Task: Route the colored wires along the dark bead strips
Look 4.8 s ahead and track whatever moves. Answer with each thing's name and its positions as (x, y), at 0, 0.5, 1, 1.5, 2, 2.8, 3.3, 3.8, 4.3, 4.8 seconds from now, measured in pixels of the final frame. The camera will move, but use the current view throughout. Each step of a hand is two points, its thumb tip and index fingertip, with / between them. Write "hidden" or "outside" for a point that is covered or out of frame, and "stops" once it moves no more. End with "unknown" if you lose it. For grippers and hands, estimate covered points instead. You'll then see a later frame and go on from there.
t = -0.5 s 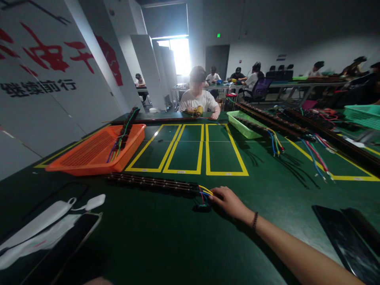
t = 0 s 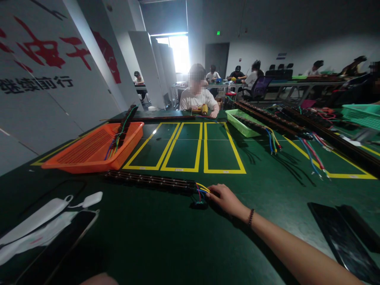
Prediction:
right hand: (208, 194)/(206, 195) (207, 195)/(206, 196) (208, 196)/(207, 196) (209, 199)/(212, 200) (217, 194)/(217, 198) (214, 207)/(209, 200) (217, 209)/(219, 205) (224, 190)/(227, 193) (221, 189)/(225, 192) (219, 211)/(221, 210)

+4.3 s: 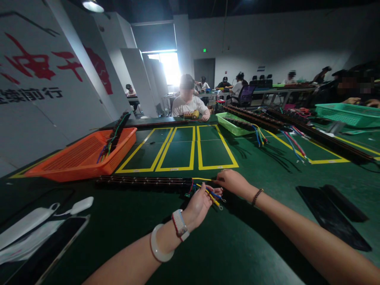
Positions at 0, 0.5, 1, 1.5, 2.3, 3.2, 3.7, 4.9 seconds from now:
left hand: (205, 182)/(212, 189) (206, 181)/(214, 188) (206, 182)/(213, 190) (208, 183)/(212, 190) (213, 184)/(222, 200) (223, 193)/(221, 220) (218, 186)/(222, 207) (207, 184)/(210, 188)
right hand: (215, 181)/(220, 184) (215, 201)/(217, 200) (221, 183)/(224, 183) (217, 189)/(224, 187) (225, 195)/(221, 200) (211, 184)/(208, 182) (209, 189)/(208, 190) (209, 190)/(213, 190)

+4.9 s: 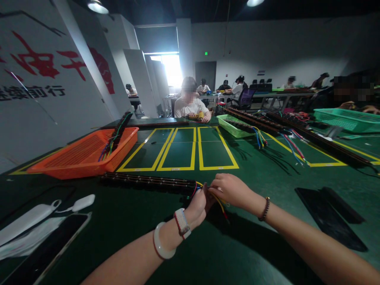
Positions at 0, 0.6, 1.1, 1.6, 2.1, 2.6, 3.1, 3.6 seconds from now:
left hand: (208, 184)/(212, 187) (208, 182)/(214, 187) (208, 181)/(215, 188) (207, 181)/(215, 186) (209, 182)/(217, 188) (209, 184)/(215, 191) (212, 183)/(216, 190) (216, 185)/(225, 212)
right hand: (210, 189)/(214, 190) (220, 192)/(223, 196) (219, 180)/(222, 183) (216, 189)/(227, 192) (220, 184)/(228, 187) (219, 191)/(225, 192) (220, 200)/(214, 192) (221, 195)/(221, 198)

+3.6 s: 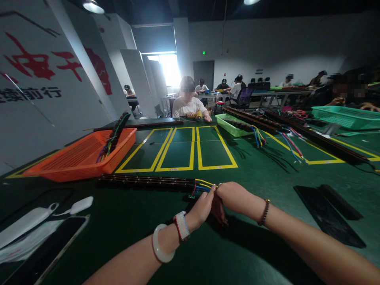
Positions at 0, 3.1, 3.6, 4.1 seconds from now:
left hand: (215, 185)/(224, 212) (220, 188)/(226, 212) stops

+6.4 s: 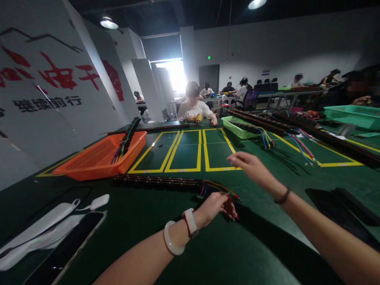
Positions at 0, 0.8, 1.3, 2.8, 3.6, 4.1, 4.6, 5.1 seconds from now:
left hand: (232, 193)/(234, 208) (224, 184)/(235, 205) (216, 182)/(226, 188) (216, 183)/(224, 187) (217, 183)/(223, 187) (218, 184)/(226, 190) (220, 185)/(225, 193) (220, 185)/(228, 191)
right hand: (226, 167)/(224, 167) (221, 189)/(217, 190) (219, 185)/(220, 189) (227, 189)/(233, 192) (222, 189)/(234, 193) (226, 184)/(237, 190) (224, 185)/(235, 189) (231, 195)/(229, 193)

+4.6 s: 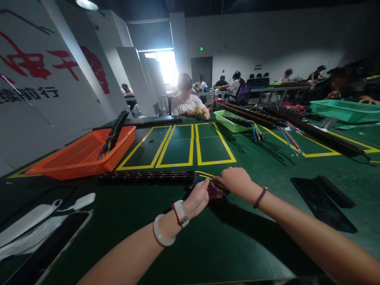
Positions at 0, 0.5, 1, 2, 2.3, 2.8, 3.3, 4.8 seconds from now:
left hand: (210, 178)/(215, 185) (210, 178)/(218, 184) (217, 180)/(224, 199) (223, 186)/(225, 200) (214, 178)/(224, 193) (206, 174)/(215, 178) (209, 177)/(210, 180) (209, 177)/(215, 181)
right hand: (214, 178)/(225, 181) (221, 187)/(219, 185) (218, 187)/(221, 190) (209, 182)/(209, 180) (208, 179)/(209, 182) (209, 179)/(211, 183) (210, 186)/(208, 184) (217, 172)/(222, 174)

